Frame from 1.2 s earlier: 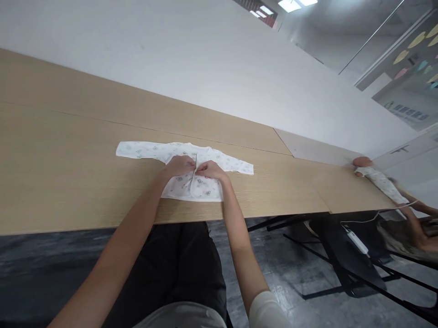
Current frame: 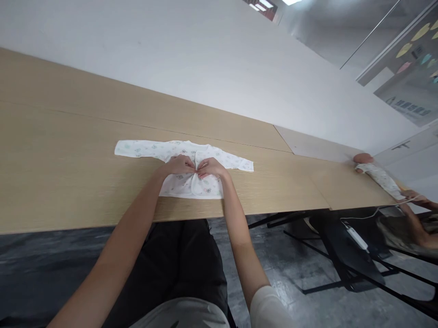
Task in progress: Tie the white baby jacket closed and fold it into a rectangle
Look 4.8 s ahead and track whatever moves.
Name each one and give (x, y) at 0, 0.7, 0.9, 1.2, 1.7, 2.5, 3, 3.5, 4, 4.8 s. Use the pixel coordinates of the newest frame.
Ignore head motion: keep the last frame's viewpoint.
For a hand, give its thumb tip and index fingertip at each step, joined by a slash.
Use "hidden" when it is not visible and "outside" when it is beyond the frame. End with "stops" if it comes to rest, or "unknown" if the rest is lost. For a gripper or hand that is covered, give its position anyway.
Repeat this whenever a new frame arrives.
left hand: (196, 172)/(194, 173) (198, 171)/(197, 173) (194, 166)/(194, 167) (192, 164)/(193, 158) (193, 170)/(190, 157) (195, 156)/(195, 156) (194, 154)/(195, 156) (195, 154)/(197, 155) (195, 154)/(197, 156) (190, 156)/(197, 151)
right hand: (195, 174)/(198, 170) (195, 168)/(196, 164) (199, 169)/(198, 163) (203, 169)/(202, 162) (197, 158)/(202, 160) (200, 155)/(199, 157) (198, 156)/(196, 157) (199, 157)/(197, 156) (197, 156)/(197, 157) (192, 160)/(198, 165)

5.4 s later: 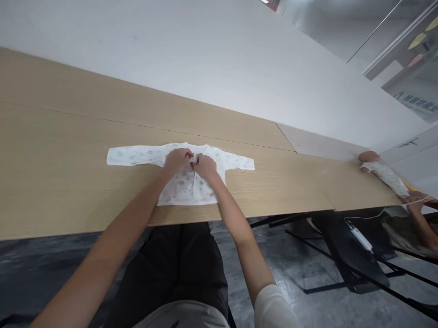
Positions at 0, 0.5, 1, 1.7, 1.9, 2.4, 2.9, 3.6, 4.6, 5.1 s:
left hand: (187, 157)/(192, 158) (196, 161)/(195, 164) (197, 164)/(198, 165) (196, 162)/(198, 160) (196, 162)/(198, 161) (197, 164)/(197, 162) (195, 164)/(195, 162) (196, 161)/(194, 158) (197, 162)/(195, 156) (194, 163)/(197, 158)
right hand: (191, 162)/(196, 162) (201, 159)/(200, 158) (203, 164)/(200, 156) stops

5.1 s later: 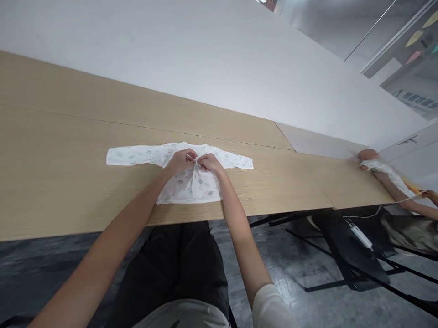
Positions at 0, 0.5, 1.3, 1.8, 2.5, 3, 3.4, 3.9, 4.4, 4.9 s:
left hand: (193, 163)/(196, 158) (191, 160)/(197, 159) (192, 161)/(197, 155) (194, 167)/(189, 171) (195, 174)/(195, 174) (197, 173)/(193, 176) (197, 172)/(196, 173) (199, 173)/(197, 169) (195, 176)/(195, 169) (193, 175)/(196, 168)
right hand: (199, 162)/(198, 165) (197, 162)/(196, 163) (195, 162)/(197, 165) (192, 170)/(201, 173) (200, 174)/(198, 168) (196, 172)/(196, 165) stops

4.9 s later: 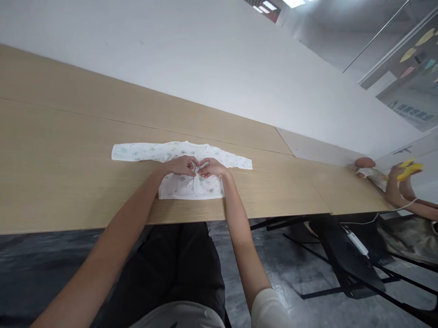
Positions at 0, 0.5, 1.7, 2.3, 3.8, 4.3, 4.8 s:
left hand: (194, 176)/(198, 169) (198, 163)/(196, 160) (195, 167)/(196, 163) (196, 166)/(196, 157) (193, 153)/(194, 155) stops
right hand: (196, 174)/(199, 166) (195, 174)/(197, 171) (196, 170)/(198, 171) (198, 176)/(197, 175) (200, 153)/(197, 154) stops

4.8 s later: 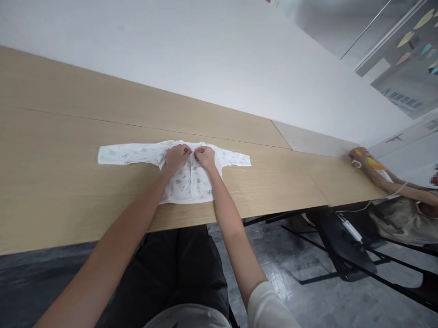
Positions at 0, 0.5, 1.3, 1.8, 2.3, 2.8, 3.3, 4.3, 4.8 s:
left hand: (189, 151)/(191, 152) (190, 151)/(192, 152) (187, 153)/(193, 150) (187, 153)/(193, 151) (190, 153)/(193, 151) (192, 153)/(192, 151) (192, 158)/(189, 163) (191, 162)/(191, 163) (192, 161)/(194, 161)
right hand: (196, 153)/(192, 152) (195, 151)/(193, 150) (195, 151)/(194, 149) (197, 151)/(194, 148) (192, 150)/(193, 147) (197, 153)/(194, 147) (195, 160)/(193, 162) (195, 161)/(194, 161) (199, 157)/(197, 155)

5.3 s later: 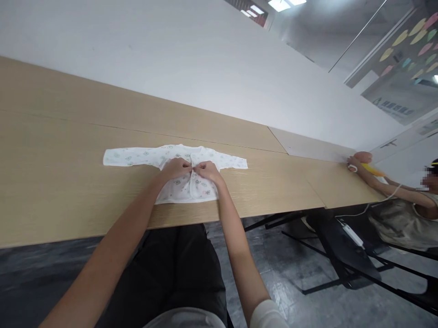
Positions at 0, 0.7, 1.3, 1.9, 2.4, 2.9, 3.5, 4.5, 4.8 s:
left hand: (190, 169)/(185, 174) (189, 174)/(188, 176) (192, 175)/(190, 178) (192, 175)/(189, 178) (190, 175)/(187, 178) (190, 176)/(187, 178) (191, 175)/(188, 177) (182, 161)/(187, 161) (189, 156)/(192, 156)
right hand: (194, 169)/(195, 173) (194, 179)/(196, 178) (194, 176)/(196, 177) (193, 177)/(195, 177) (193, 178)/(194, 177) (192, 178)/(194, 178) (192, 178)/(193, 178) (190, 156)/(193, 152) (194, 155)/(192, 151)

